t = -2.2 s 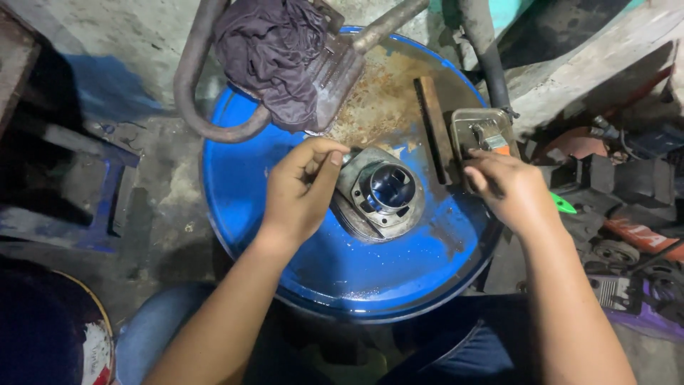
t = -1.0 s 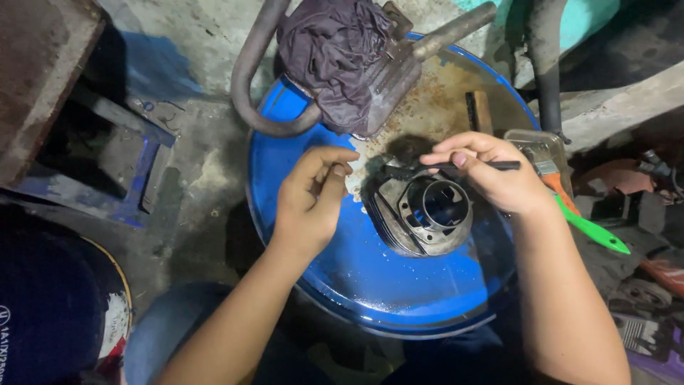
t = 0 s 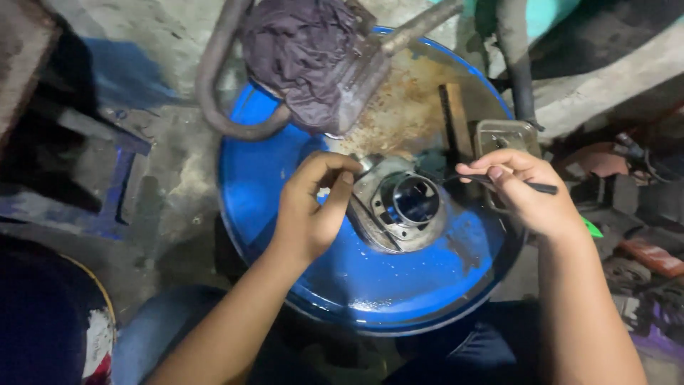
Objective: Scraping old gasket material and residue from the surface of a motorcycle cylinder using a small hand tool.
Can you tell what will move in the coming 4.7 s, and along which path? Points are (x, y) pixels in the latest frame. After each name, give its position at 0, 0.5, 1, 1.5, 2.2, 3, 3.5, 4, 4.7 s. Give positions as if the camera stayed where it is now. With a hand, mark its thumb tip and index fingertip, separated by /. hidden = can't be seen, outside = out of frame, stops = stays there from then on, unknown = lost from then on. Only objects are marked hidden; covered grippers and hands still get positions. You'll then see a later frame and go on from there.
small black cleaning brush: (489, 181) (506, 223) (500, 240) (495, 244) (463, 250) (462, 238) (436, 244) (435, 253) (430, 275)
left hand: (348, 174)/(360, 170) (426, 192)/(442, 179) (437, 200)/(445, 184) (420, 196)/(445, 177) (424, 191)/(442, 174) (376, 164)/(394, 161) (380, 163)/(395, 160) (382, 164)/(399, 165) (385, 188)/(385, 185)
right hand: (491, 169)/(477, 170) (506, 210)/(486, 207) (495, 235)/(477, 235) (493, 241)/(475, 241) (460, 253)/(443, 248) (469, 233)/(472, 262) (435, 237)/(431, 271) (429, 239)/(426, 276) (415, 270)/(404, 259)

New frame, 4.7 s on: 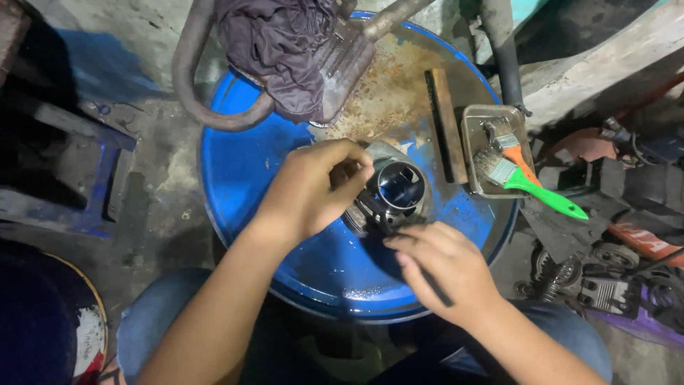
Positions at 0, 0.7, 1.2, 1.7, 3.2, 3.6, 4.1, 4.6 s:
small black cleaning brush: (415, 260) (383, 253) (381, 250) (388, 261) (350, 249) (353, 240) (356, 253) (402, 282)
finned metal motorcycle cylinder: (388, 192) (380, 187) (377, 184) (381, 186) (376, 189) (376, 188) (377, 189) (383, 193)
left hand: (368, 173)/(369, 170) (340, 185)/(342, 159) (336, 182)/(337, 150) (329, 174)/(338, 163) (324, 178)/(337, 171) (325, 179)/(336, 170) (329, 181)/(339, 175) (345, 179)/(354, 169)
right hand: (400, 255)/(389, 245) (362, 237)/(371, 216) (355, 217)/(369, 212) (358, 224)/(366, 220) (327, 266)/(336, 225) (327, 244)/(335, 208) (332, 254)/(341, 231) (381, 281)/(396, 270)

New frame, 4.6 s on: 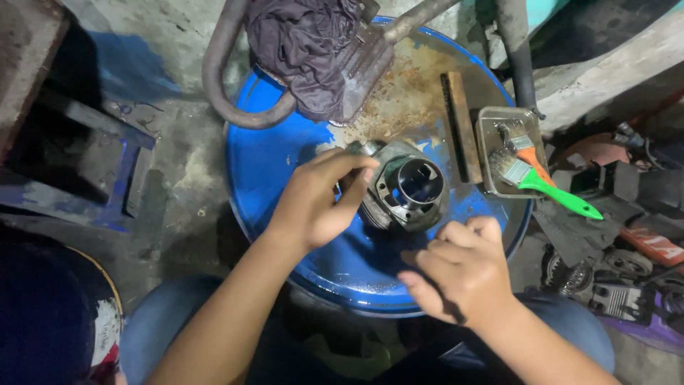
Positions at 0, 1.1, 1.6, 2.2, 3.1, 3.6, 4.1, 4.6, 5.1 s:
small black cleaning brush: (422, 274) (493, 241) (552, 215) (511, 150) (457, 192) (460, 191) (460, 186) (463, 184) (466, 193)
finned metal motorcycle cylinder: (404, 188) (415, 190) (414, 188) (409, 194) (417, 201) (416, 202) (423, 198) stops
left hand: (368, 174)/(376, 166) (443, 192)/(445, 159) (444, 200)/(438, 157) (436, 206)/(439, 176) (429, 183)/(438, 143) (432, 186)/(438, 144) (415, 174)/(443, 137) (417, 170)/(450, 133) (428, 179)/(457, 149)
right hand: (402, 272)/(415, 263) (490, 243)/(482, 241) (678, 232)/(527, 193) (509, 158)/(498, 152) (454, 200)/(442, 180) (469, 197)/(449, 187) (476, 194)/(456, 177) (464, 191)/(448, 180) (475, 205)/(457, 186)

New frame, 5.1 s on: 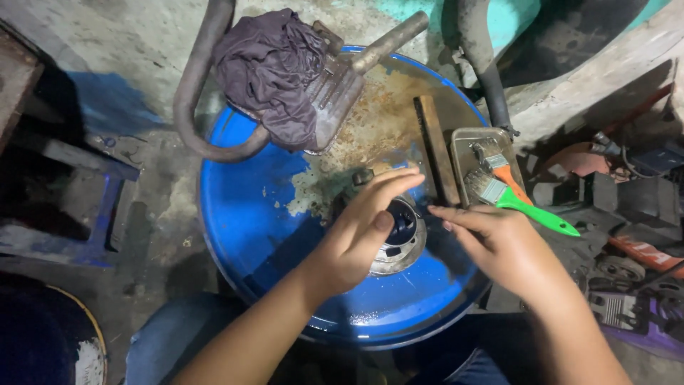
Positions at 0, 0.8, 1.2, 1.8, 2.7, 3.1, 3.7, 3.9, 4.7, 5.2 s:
small black cleaning brush: (440, 217) (445, 226) (448, 253) (444, 216) (447, 256) (436, 263) (439, 266) (454, 258) (450, 246) (446, 235)
left hand: (388, 216)/(422, 179) (419, 241)/(438, 197) (417, 241)/(435, 198) (417, 238)/(434, 197) (414, 238)/(430, 191) stops
right hand: (450, 229)/(430, 210) (450, 236)/(434, 219) (456, 261)/(442, 247) (450, 227)/(441, 206) (459, 272)/(444, 259) (448, 280)/(430, 266) (451, 281)/(431, 269) (466, 270)/(444, 257) (459, 260)/(448, 248) (453, 243)/(443, 228)

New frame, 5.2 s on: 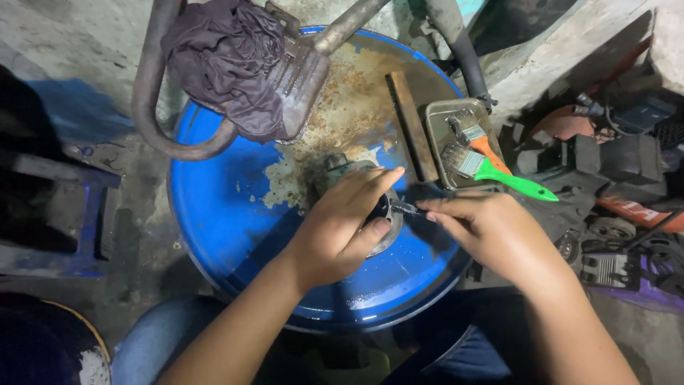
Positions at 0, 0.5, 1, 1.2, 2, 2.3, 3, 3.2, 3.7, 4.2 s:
small black cleaning brush: (423, 214) (410, 187) (405, 176) (395, 180) (384, 175) (372, 173) (348, 178) (346, 172) (350, 176) (358, 167)
left hand: (387, 219)/(400, 172) (389, 221)/(400, 168) (380, 220)/(397, 168) (309, 210)/(366, 143) (291, 155)/(310, 171) (284, 153)/(310, 171) (281, 181)/(306, 163) (284, 176)/(305, 160) (288, 164)/(306, 158) (297, 164)/(311, 161)
right hand: (431, 222)/(420, 207) (416, 197)/(408, 183) (409, 185)/(403, 172) (402, 187)/(395, 174) (393, 178)/(383, 173) (382, 176)/(371, 175) (355, 179)/(343, 177) (352, 173)/(344, 170) (361, 175)/(349, 176) (366, 170)/(356, 164)

